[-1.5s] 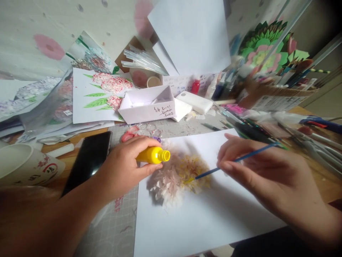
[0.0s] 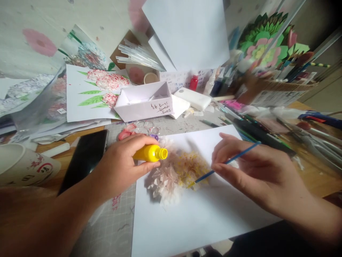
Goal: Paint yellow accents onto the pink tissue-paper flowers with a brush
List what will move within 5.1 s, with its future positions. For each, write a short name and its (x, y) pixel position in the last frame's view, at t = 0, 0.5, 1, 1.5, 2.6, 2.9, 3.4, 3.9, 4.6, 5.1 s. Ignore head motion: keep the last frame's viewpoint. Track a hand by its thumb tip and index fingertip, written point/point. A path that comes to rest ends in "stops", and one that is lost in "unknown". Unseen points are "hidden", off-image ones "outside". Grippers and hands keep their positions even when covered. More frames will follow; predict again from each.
yellow paint bottle: (150, 153) (151, 153) (155, 157) (156, 160) (152, 155) stops
blue paintbrush: (224, 163) (231, 162) (257, 158) (255, 166) (228, 168) (229, 170) (226, 169) (229, 166) (234, 168) (238, 169)
left hand: (157, 159)/(157, 147) (157, 159)/(157, 146) (157, 162)/(160, 151) (159, 166)/(163, 152) (158, 161)/(159, 150) stops
right hand: (211, 170)/(223, 172) (215, 165)/(226, 170) (243, 162)/(246, 162) (224, 169)/(229, 173) (217, 173)/(226, 176) (214, 176)/(223, 178) (213, 171)/(223, 177) (215, 172)/(225, 175) (217, 174)/(231, 179) (219, 172)/(233, 180)

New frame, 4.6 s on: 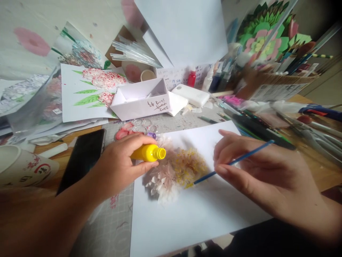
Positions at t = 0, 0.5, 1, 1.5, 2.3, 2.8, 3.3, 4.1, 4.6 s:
blue paintbrush: (230, 164) (234, 165) (225, 168) (222, 159) (214, 167) (217, 164) (209, 172) (217, 182) (221, 190)
right hand: (212, 171)/(227, 176) (214, 169)/(229, 176) (211, 175)/(225, 178) (211, 159)/(219, 164) (207, 169)/(214, 172) (205, 165)/(213, 170) (202, 172)/(210, 176) (202, 188)/(212, 196) (199, 197)/(203, 206)

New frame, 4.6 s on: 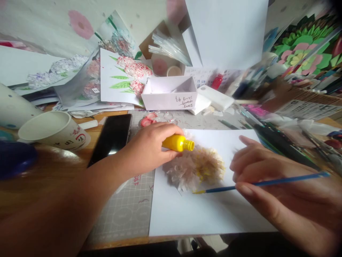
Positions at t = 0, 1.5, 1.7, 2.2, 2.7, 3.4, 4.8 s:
yellow paint bottle: (177, 143) (175, 143) (175, 143) (175, 142) (179, 151) (177, 145) (178, 146)
blue paintbrush: (259, 183) (250, 162) (245, 161) (248, 163) (266, 156) (277, 159) (255, 167)
left hand: (177, 149)/(182, 140) (177, 151)/(180, 140) (177, 151)/(180, 140) (177, 151)/(181, 139) (182, 156)/(187, 146) (179, 152)/(183, 142) (178, 153)/(183, 142)
right hand: (232, 187)/(238, 194) (242, 159)/(247, 166) (236, 160)/(241, 165) (239, 161)/(244, 168) (241, 157)/(249, 163) (262, 157)/(270, 162) (238, 167)/(243, 175)

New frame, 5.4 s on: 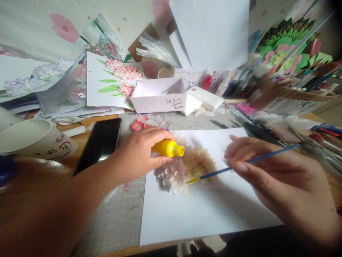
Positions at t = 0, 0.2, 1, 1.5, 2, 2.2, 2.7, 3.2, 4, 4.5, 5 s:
blue paintbrush: (241, 165) (235, 161) (236, 163) (239, 160) (237, 161) (241, 157) (236, 156) (230, 157) (233, 154) stops
right hand: (227, 163)/(234, 169) (226, 161)/(233, 170) (225, 163)/(233, 171) (225, 161)/(231, 165) (227, 160)/(235, 168) (231, 155)/(236, 161) (226, 155)/(231, 160) (222, 160)/(232, 169) (223, 153)/(227, 157) stops

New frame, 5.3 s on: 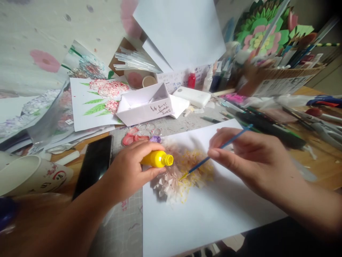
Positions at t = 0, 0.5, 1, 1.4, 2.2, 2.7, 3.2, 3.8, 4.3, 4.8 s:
blue paintbrush: (216, 153) (216, 144) (215, 144) (213, 148) (228, 145) (222, 150) (236, 191) (224, 202) (217, 218) (217, 216)
right hand: (202, 154)/(214, 157) (202, 145)/(214, 148) (201, 145)/(212, 149) (199, 149)/(213, 153) (217, 148)/(223, 153) (211, 153)/(214, 155) (216, 185)/(212, 193) (219, 202)/(216, 209) (212, 204)/(221, 224) (212, 201)/(217, 220)

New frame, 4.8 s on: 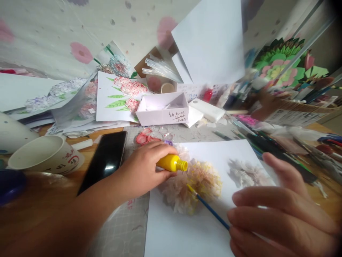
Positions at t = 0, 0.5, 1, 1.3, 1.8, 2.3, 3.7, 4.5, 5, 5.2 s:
yellow paint bottle: (171, 163) (171, 162) (170, 160) (171, 158) (171, 158) (171, 158) (169, 158) (168, 154) stops
blue paintbrush: (233, 232) (229, 223) (223, 215) (222, 212) (237, 184) (218, 162) (224, 162) (212, 163) (211, 167) (215, 166)
left hand: (173, 170)/(177, 157) (171, 170)/(177, 159) (172, 167)/(176, 156) (171, 166)/(174, 154) (169, 166)/(174, 154) (172, 166)/(173, 154) (170, 166)/(172, 154) (167, 160)/(170, 151) stops
right hand: (229, 216)/(232, 236) (229, 221)/(231, 236) (223, 207)/(212, 215) (218, 204)/(212, 212) (221, 183)/(218, 184) (210, 164)/(213, 167) (218, 163)/(221, 168) (202, 166)/(204, 171) (204, 171)/(203, 174) (206, 169)/(205, 172)

